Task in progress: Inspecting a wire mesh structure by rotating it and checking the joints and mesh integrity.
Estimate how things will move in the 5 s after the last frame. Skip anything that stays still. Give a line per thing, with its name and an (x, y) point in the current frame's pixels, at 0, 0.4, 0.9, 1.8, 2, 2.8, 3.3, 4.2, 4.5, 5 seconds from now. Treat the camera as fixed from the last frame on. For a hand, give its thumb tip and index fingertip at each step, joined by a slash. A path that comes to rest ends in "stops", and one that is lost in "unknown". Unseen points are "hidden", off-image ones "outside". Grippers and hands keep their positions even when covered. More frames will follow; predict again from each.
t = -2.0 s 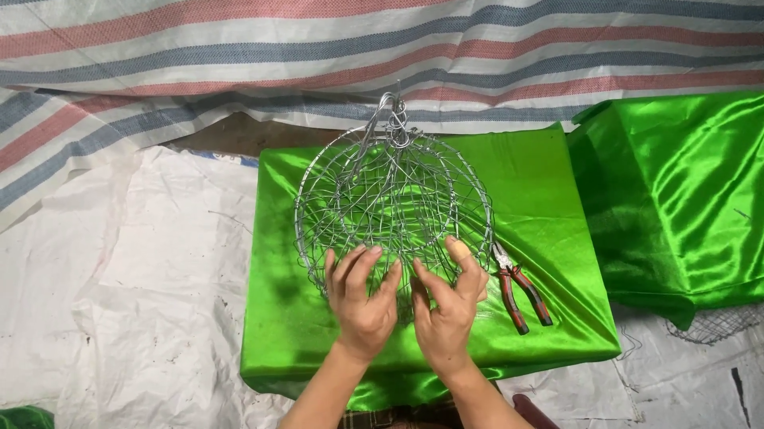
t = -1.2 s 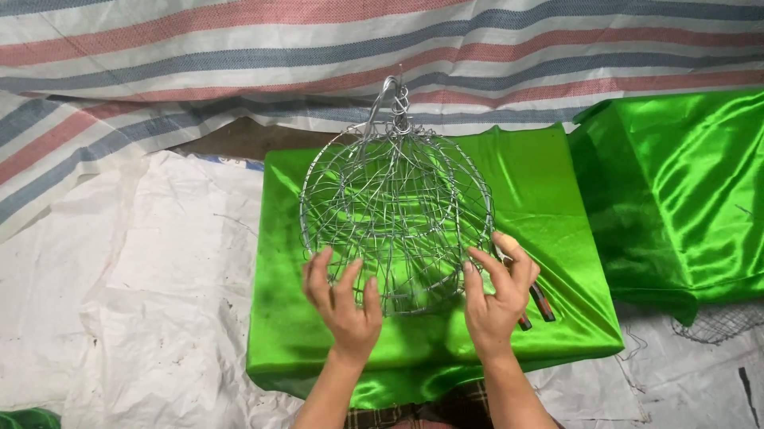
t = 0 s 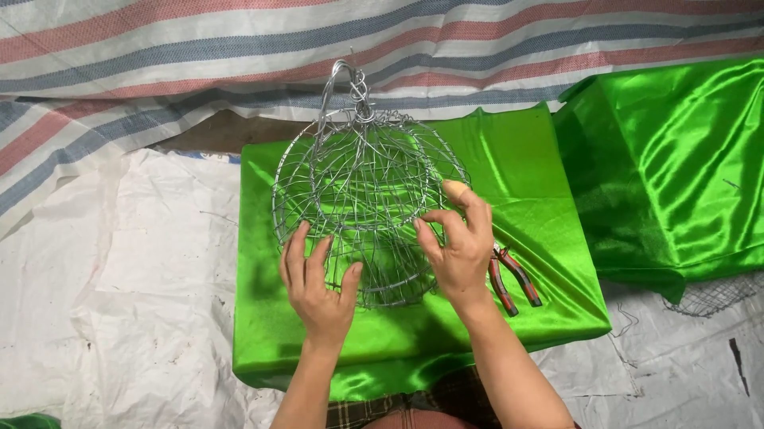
left hand: (360, 263)/(332, 240) (358, 263)/(333, 244) (357, 265)/(330, 242) (420, 295)/(411, 279) (426, 278)/(418, 271) (327, 301)/(282, 283) (405, 303)/(381, 290) (394, 289)/(376, 286) (418, 282)/(389, 284) (404, 281)/(396, 275)
right hand: (420, 216)/(429, 222) (425, 211)/(429, 219) (421, 219)/(423, 219) (452, 261)/(460, 245) (450, 257)/(458, 246) (459, 273)/(462, 269) (419, 301)/(420, 286) (427, 287)/(423, 277) (435, 275)/(424, 267) (434, 272)/(427, 270)

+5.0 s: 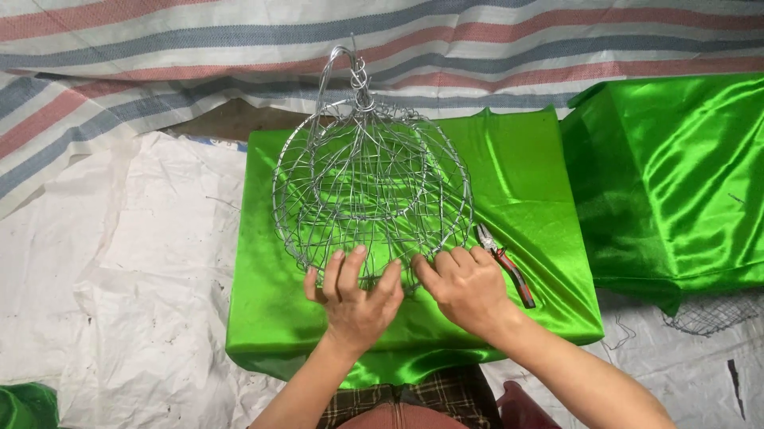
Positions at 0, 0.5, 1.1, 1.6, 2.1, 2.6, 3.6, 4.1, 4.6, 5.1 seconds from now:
left hand: (399, 271)/(391, 264) (392, 277)/(392, 267) (390, 221)/(389, 222) (376, 226)/(380, 221) (355, 269)/(353, 255) (378, 251)/(370, 246) (375, 290)/(374, 266) (348, 327)/(344, 311) (367, 320)/(351, 296) (395, 321)/(375, 292)
right hand: (428, 263)/(422, 261) (426, 264)/(420, 259) (431, 268)/(417, 262) (432, 268)/(418, 262) (410, 259)/(410, 257) (380, 211)/(381, 223) (416, 278)/(413, 262) (410, 326)/(406, 313) (410, 301)/(406, 294) (424, 285)/(422, 292)

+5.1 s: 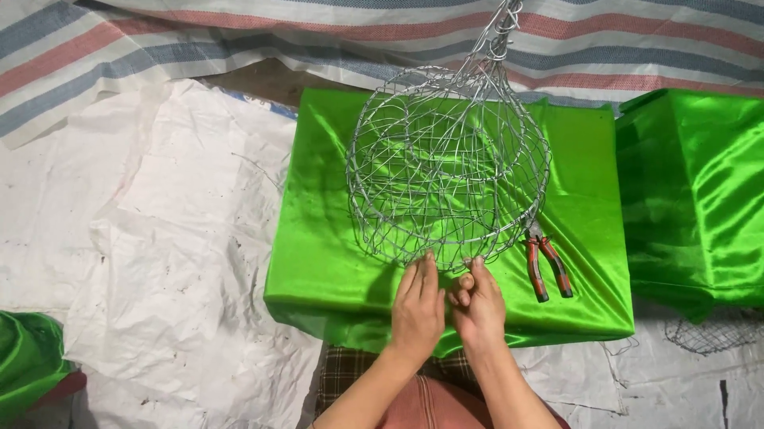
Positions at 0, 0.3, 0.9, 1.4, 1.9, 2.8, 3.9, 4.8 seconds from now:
left hand: (445, 289)/(432, 257) (399, 273)/(395, 256) (385, 224)/(377, 199) (397, 222)/(399, 210) (428, 237)/(426, 220) (437, 291)/(424, 259) (428, 296)/(417, 264) (439, 297)/(424, 258)
right hand: (478, 259)/(474, 266) (478, 259)/(476, 267) (483, 257)/(475, 269) (504, 245)/(500, 259) (527, 240)/(528, 237) (474, 261)/(466, 253) (451, 268)/(447, 263) (467, 256)/(467, 253)

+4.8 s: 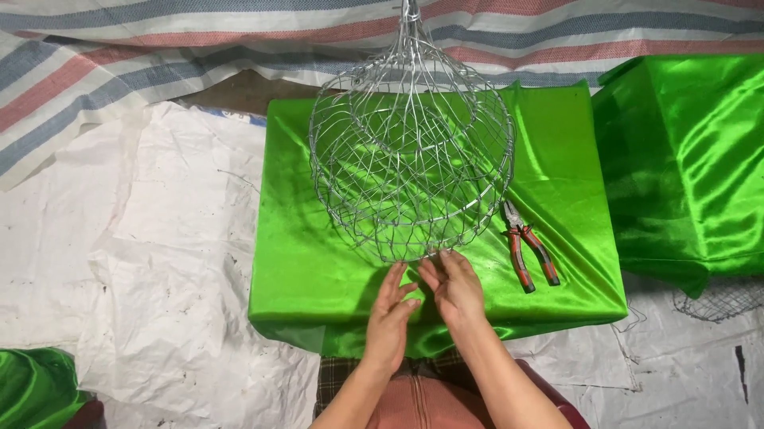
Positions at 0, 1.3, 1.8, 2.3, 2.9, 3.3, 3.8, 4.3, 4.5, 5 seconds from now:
silver wire mesh cage with hook: (412, 153) (405, 152) (413, 160) (413, 157) (422, 142) (443, 129) (437, 135) (435, 138) (435, 147) (439, 153)
left hand: (416, 301)/(400, 262) (386, 279)/(383, 268) (351, 266)/(337, 250) (395, 263)/(348, 241) (385, 225)/(386, 213) (400, 215)/(408, 200) (402, 243)/(372, 229) (368, 244)/(352, 231) (390, 244)/(373, 230) (407, 244)/(394, 234)
right hand: (442, 255)/(444, 251) (429, 257)/(437, 255) (460, 276)/(472, 251) (449, 282)/(450, 270) (465, 281)/(467, 267) (457, 251)/(452, 244) (457, 255)/(454, 251) (466, 257)/(462, 251) (461, 261)/(459, 251) (462, 264)/(463, 249)

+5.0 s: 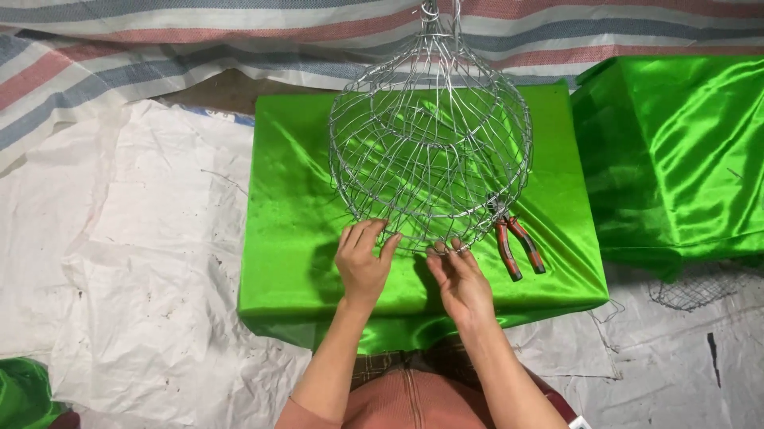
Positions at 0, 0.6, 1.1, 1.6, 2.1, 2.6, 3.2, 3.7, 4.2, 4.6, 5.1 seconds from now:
silver wire mesh cage with hook: (430, 145) (439, 122) (430, 132) (428, 140) (430, 162) (431, 164) (431, 159) (429, 152) stops
left hand: (400, 234)/(387, 225) (394, 201)/(392, 192) (344, 243)/(341, 230) (405, 264)/(383, 247) (393, 275)/(373, 254) (390, 276)/(379, 254) (417, 253)/(400, 227) (375, 243)/(361, 223) (401, 246)/(391, 220) (406, 238)/(392, 214) (392, 170)/(389, 163)
right hand: (453, 255)/(453, 241) (468, 242)/(473, 224) (446, 257)/(454, 235) (448, 267)/(456, 240) (455, 288)/(456, 265) (468, 288)/(469, 272) (469, 250)/(477, 240) (477, 235)/(489, 218) (437, 226)/(434, 230) (430, 231)/(434, 235) (438, 237)/(438, 230)

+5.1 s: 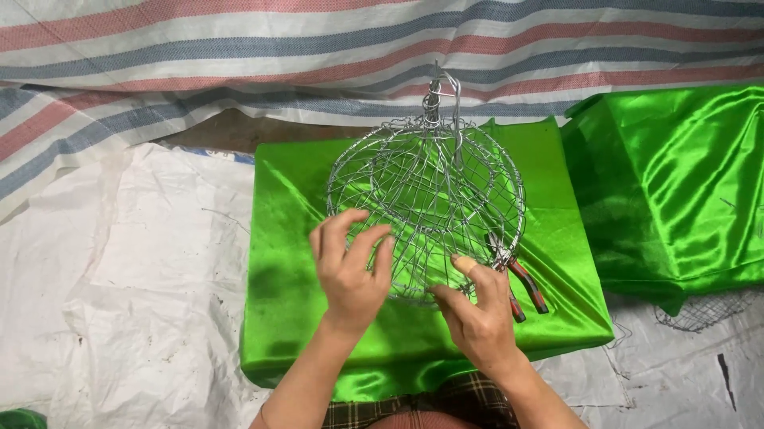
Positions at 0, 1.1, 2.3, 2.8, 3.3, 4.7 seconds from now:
silver wire mesh cage with hook: (426, 209) (422, 207) (380, 196) (373, 198) stops
left hand: (391, 234)/(387, 227) (340, 194)/(325, 165) (347, 195)/(319, 169) (384, 280)/(376, 268) (372, 279)/(359, 273) (369, 269)/(318, 243)
right hand: (439, 291)/(439, 285) (519, 261)/(533, 238) (406, 320)/(401, 299) (406, 271)/(401, 269) (396, 265)/(404, 275) (395, 268)/(403, 274)

